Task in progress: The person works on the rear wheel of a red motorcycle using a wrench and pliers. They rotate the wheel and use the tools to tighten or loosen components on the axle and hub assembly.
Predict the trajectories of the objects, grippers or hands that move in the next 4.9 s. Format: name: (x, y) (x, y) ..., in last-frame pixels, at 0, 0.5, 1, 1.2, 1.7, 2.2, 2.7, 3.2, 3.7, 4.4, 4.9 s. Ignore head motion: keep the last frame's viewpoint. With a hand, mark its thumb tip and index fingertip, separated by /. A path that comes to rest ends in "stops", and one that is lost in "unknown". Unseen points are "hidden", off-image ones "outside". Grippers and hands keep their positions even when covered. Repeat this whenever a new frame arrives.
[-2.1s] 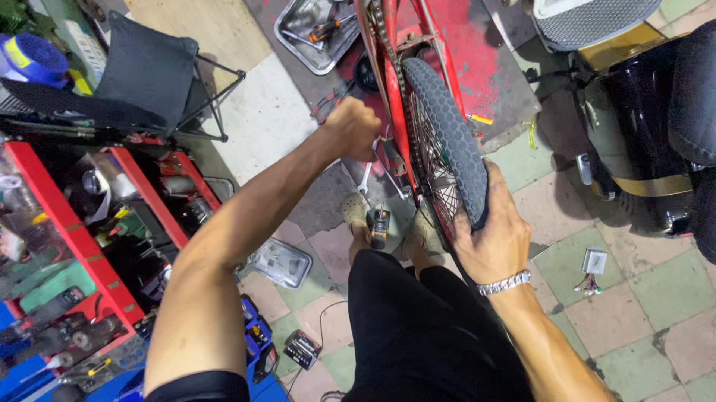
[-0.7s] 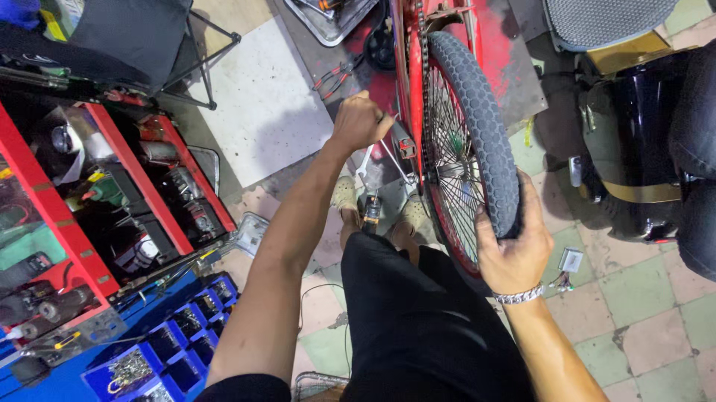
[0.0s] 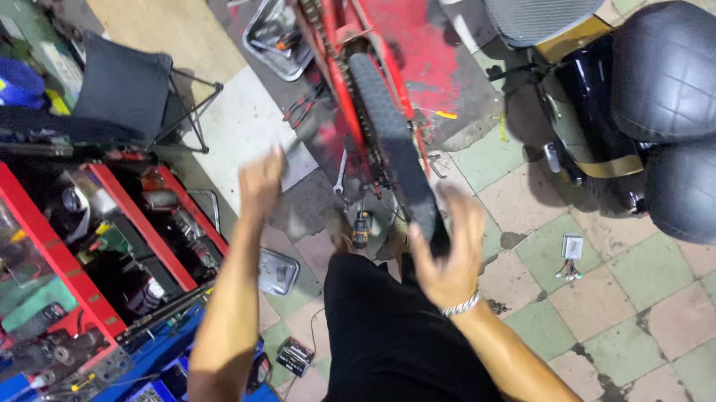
silver combination wrench: (443, 214) (528, 271) (497, 242) (461, 232) (501, 313) (449, 369) outside outside outside outside outside
metal socket wrench: hidden (549, 262) hidden hidden hidden hidden outside outside outside outside outside
left hand: (281, 157)/(282, 165) (480, 307)/(472, 294) (456, 299)/(447, 292) (426, 318)/(418, 320) (414, 365)/(401, 361) outside outside outside outside outside outside
right hand: (415, 222)/(446, 187) (530, 261)/(503, 267) (501, 262)/(497, 255) (477, 260)/(476, 242) (478, 319)/(485, 312) (460, 376)/(449, 370) outside outside outside outside outside

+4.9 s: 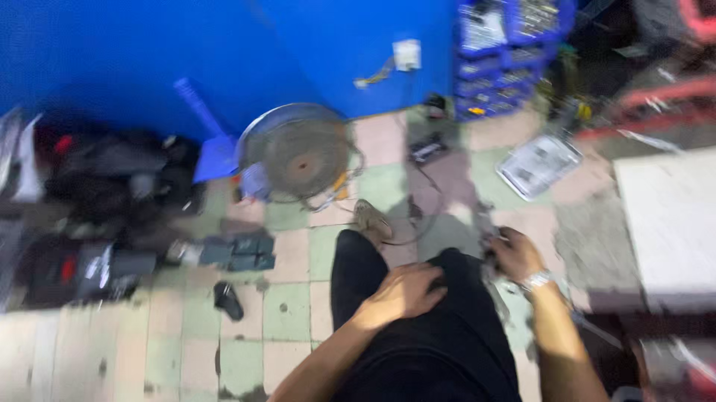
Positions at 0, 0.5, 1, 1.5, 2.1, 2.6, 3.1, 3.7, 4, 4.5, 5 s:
silver combination wrench: (492, 240) (501, 280) outside (636, 347) (624, 335) (572, 329) (554, 325) (630, 382) outside stops
metal socket wrench: (564, 318) outside outside hidden hidden outside outside outside outside outside outside
left hand: (445, 293)/(439, 279) (490, 307)/(492, 297) outside outside outside outside outside outside outside (630, 314)/(615, 307) outside
right hand: (487, 241)/(482, 240) (555, 297)/(555, 289) outside outside outside outside (675, 375)/(668, 391) (715, 367)/(699, 361) outside/(661, 394) outside outside

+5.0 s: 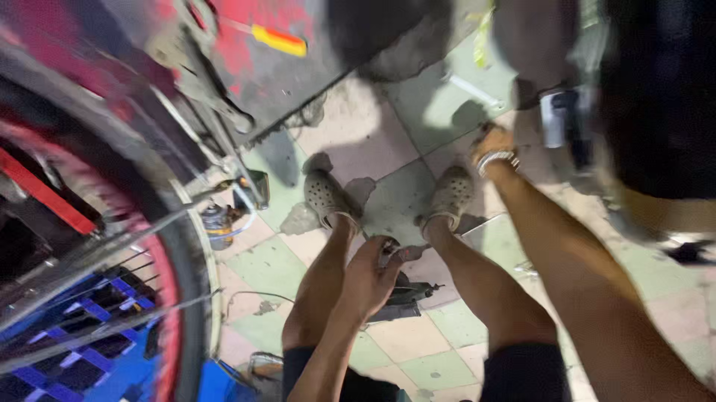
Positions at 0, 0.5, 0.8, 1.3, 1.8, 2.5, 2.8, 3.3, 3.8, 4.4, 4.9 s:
silver combination wrench: (472, 90) (431, 219) (405, 300) (288, 315) (284, 271) (278, 197) (264, 166) (281, 101) (274, 135) (291, 248) (323, 241)
metal socket wrench: (481, 223) (422, 253) (385, 272) (323, 303) hidden hidden hidden hidden hidden hidden hidden
left hand: (401, 256)/(392, 246) (390, 265)/(387, 256) (366, 348)/(361, 324) outside/(234, 395) (234, 338)/(240, 325) (192, 333)/(196, 317) (168, 294)/(169, 284) (215, 214)/(220, 207) (159, 273)/(149, 243) (187, 382)/(172, 371) (234, 359)/(236, 347)
right hand: (478, 156)/(496, 155) (465, 82)/(477, 73) (382, 321)/(393, 310) (326, 300)/(325, 272) (331, 252)/(329, 219) (322, 256)/(318, 224) (313, 256)/(308, 223) (314, 263)/(309, 232) stops

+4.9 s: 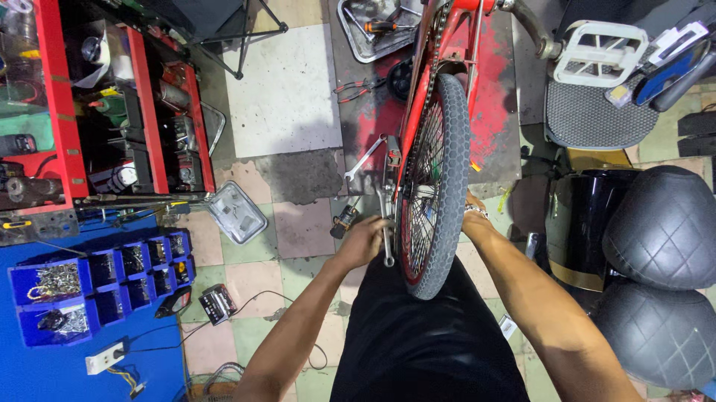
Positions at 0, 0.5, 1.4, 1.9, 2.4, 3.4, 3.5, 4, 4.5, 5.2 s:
silver combination wrench: (385, 229) (378, 217) (381, 213) (380, 210) (369, 222) hidden hidden hidden hidden hidden
metal socket wrench: hidden hidden hidden hidden hidden (450, 194) (445, 195) (452, 186) (437, 212) (437, 175)
left hand: (385, 232)/(393, 221) (378, 228)/(375, 219) (382, 219)/(377, 211) (382, 210)/(377, 211) (370, 227)/(365, 234) (462, 169)/(434, 128) (460, 166)/(430, 125) (458, 170)/(429, 130) (459, 150)/(425, 116) (457, 143)/(427, 110)
right hand: (437, 196)/(441, 179) (437, 197)/(441, 180) (439, 198)/(442, 181) (443, 200)/(447, 184) (446, 193)/(451, 177) (453, 208)/(456, 215) (454, 208)/(457, 217) (451, 191)/(456, 199) (431, 225)/(434, 236) (448, 157)/(442, 159)

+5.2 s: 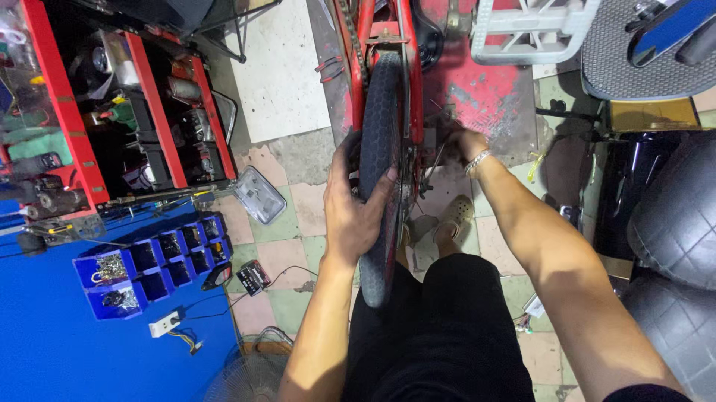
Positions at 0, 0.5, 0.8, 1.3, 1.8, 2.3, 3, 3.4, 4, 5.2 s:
metal socket wrench: (439, 154) (450, 211) (441, 213) (453, 157) (442, 186) (440, 206) (447, 199) (442, 151) (444, 151) (446, 181)
left hand: (390, 169)/(355, 132) (389, 163)/(355, 131) (391, 164)/(356, 129) (386, 163)/(353, 129) (386, 164)/(354, 129) (385, 161)/(350, 127) (393, 161)/(358, 125) (394, 161)/(361, 126) (393, 157)/(360, 120) (397, 154)/(365, 114)
right hand: (450, 132)/(444, 134) (503, 202)/(482, 223) (461, 199)/(434, 206) (516, 144)/(485, 131) (459, 168)/(437, 180) (490, 195)/(453, 185) (494, 184)/(462, 178) (473, 117)/(454, 122) (476, 121)/(453, 133) (469, 166)/(448, 165)

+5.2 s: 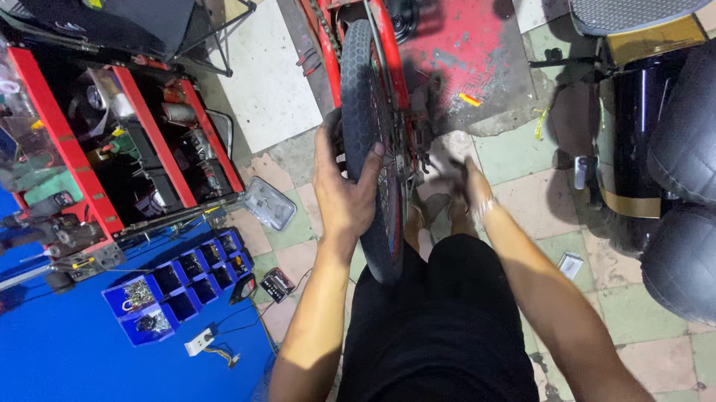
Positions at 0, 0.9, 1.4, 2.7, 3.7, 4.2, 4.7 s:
silver combination wrench: hidden hidden hidden hidden (454, 299) (451, 279) (441, 265)
metal socket wrench: (447, 173) (435, 114) (444, 174) (429, 169) (436, 211) (444, 211) hidden
left hand: (379, 147)/(340, 109) (373, 150)/(331, 117) (380, 149)/(342, 115) (380, 159)/(336, 123) (458, 304)/(459, 308) (459, 292)/(447, 288) (451, 259)/(439, 252)
right hand: (470, 154)/(449, 156) (470, 71)/(448, 70) (459, 156)/(430, 162) (437, 155)/(436, 166) (442, 196)/(446, 208) (441, 199)/(442, 207) (468, 186)/(474, 173)

